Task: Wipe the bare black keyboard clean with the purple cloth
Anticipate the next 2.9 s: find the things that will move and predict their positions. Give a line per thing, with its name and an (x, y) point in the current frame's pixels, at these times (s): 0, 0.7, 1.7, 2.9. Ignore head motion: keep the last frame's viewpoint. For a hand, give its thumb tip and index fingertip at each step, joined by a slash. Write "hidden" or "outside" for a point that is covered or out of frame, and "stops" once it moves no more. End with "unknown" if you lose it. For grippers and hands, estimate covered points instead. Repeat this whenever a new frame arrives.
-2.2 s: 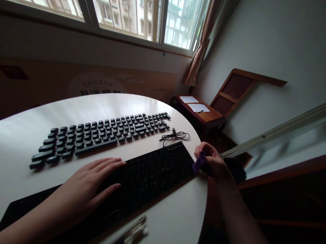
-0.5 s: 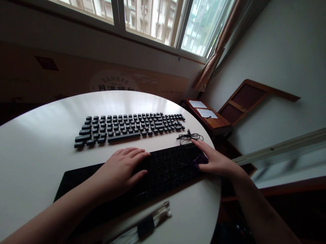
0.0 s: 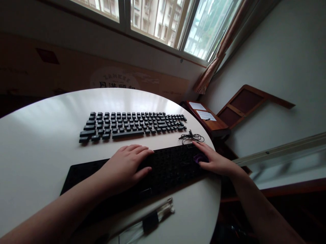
purple cloth: (200, 159) (219, 172) (207, 166) (221, 167)
right hand: (200, 164)/(192, 143) (214, 167)/(213, 166) (203, 160)/(195, 145) (223, 158)/(222, 159)

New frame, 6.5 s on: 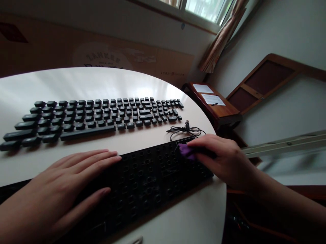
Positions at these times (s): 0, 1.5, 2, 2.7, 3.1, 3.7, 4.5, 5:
purple cloth: (188, 151) (208, 188) (178, 182) (176, 187) (157, 193) (164, 212) (187, 203) (166, 182)
left hand: (104, 188)/(119, 160) (70, 194)/(90, 157) (99, 206)/(109, 161) (100, 209)/(111, 162) (100, 208)/(111, 162) (101, 206)/(110, 161) (99, 206)/(110, 160) (97, 209)/(109, 162)
right hand: (196, 152)/(188, 147) (218, 199)/(208, 194) (182, 187)/(177, 186) (183, 193)/(176, 187) (169, 200)/(164, 200) (176, 219)/(160, 218) (189, 198)/(188, 195) (176, 190)/(170, 191)

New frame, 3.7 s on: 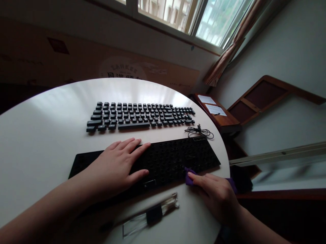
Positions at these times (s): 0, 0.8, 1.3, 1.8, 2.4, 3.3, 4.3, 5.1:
purple cloth: (190, 177) (205, 172) (189, 160) (192, 165) (204, 176) (193, 168) (197, 177) (196, 167)
right hand: (198, 182)/(188, 178) (206, 169)/(205, 168) (197, 165)/(193, 165) (198, 174)/(191, 167) (212, 183)/(207, 179) (199, 176)/(194, 171) (206, 179)/(204, 181) (203, 170)/(203, 172)

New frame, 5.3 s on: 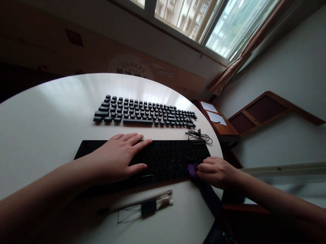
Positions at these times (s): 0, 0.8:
purple cloth: (194, 171) (186, 166)
right hand: (199, 174)/(200, 177) (192, 171)/(188, 170)

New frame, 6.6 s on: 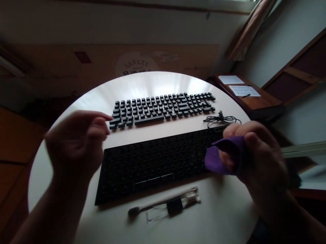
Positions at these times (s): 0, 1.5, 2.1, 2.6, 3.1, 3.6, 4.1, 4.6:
purple cloth: (223, 157) (193, 176) (179, 171) (191, 163) (206, 172) (215, 178) (214, 174) (213, 172)
left hand: (116, 125)/(119, 125) (173, 169)/(173, 171) (166, 154)/(163, 153) (160, 152)/(160, 143) (140, 134)/(142, 133) (148, 143)/(151, 140) (151, 146)/(154, 143) (150, 147)/(154, 143)
right hand: (244, 136)/(236, 145) (180, 177)/(182, 167) (187, 163)/(189, 159) (199, 160)/(193, 154) unknown

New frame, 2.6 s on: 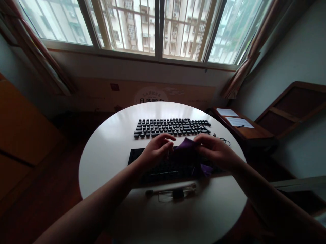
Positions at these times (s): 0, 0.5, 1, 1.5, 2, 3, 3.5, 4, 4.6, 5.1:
purple cloth: (191, 151) (201, 165) (209, 177) (208, 174) (207, 172) (203, 170) (201, 170) (200, 171) (226, 169) (198, 168)
left hand: (175, 144)/(174, 142) (162, 137)/(161, 138) (163, 146)/(164, 146) (164, 149)/(166, 149) stops

